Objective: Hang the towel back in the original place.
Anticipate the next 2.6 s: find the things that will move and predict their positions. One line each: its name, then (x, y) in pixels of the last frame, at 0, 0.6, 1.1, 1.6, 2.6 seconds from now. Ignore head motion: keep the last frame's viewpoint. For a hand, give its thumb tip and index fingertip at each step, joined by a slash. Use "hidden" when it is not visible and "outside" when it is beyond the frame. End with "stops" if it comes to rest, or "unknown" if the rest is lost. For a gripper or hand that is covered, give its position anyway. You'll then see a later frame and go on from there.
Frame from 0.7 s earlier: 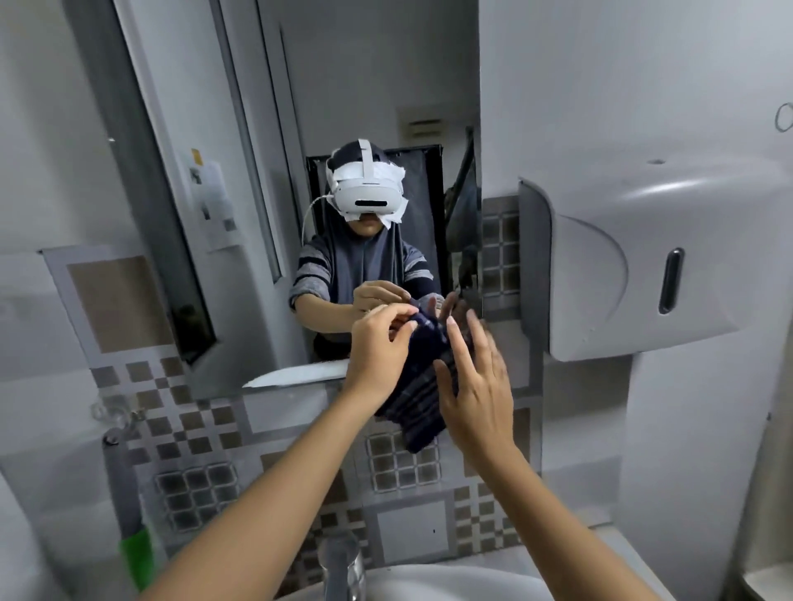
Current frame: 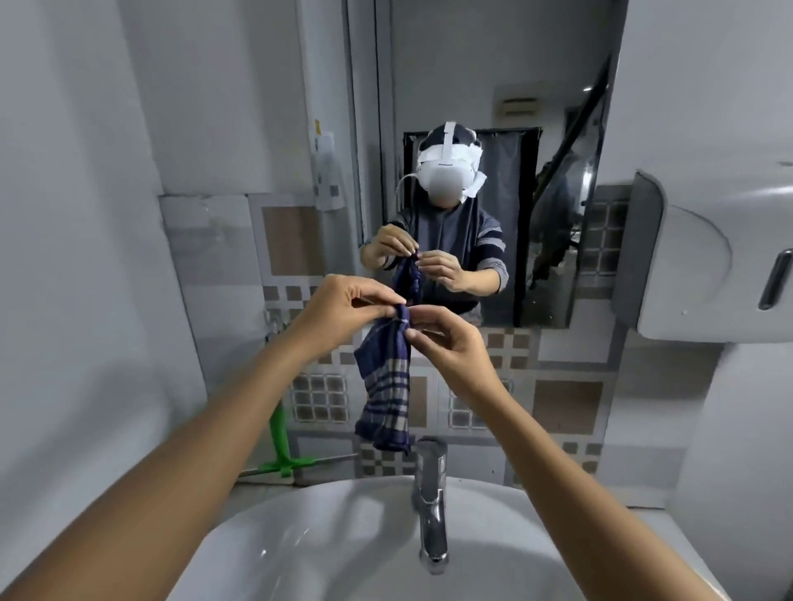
blue plaid towel: (385, 378) (251, 400) (255, 373) (207, 237) (201, 260)
left hand: (395, 312)/(408, 295) (256, 333)/(268, 320) (232, 341)/(235, 330) (175, 184)/(184, 176) (183, 231)/(193, 218)
right hand: (407, 331)/(405, 315) (272, 350)/(275, 344) (253, 307)/(251, 304) (224, 184)/(213, 183) (190, 226)/(209, 208)

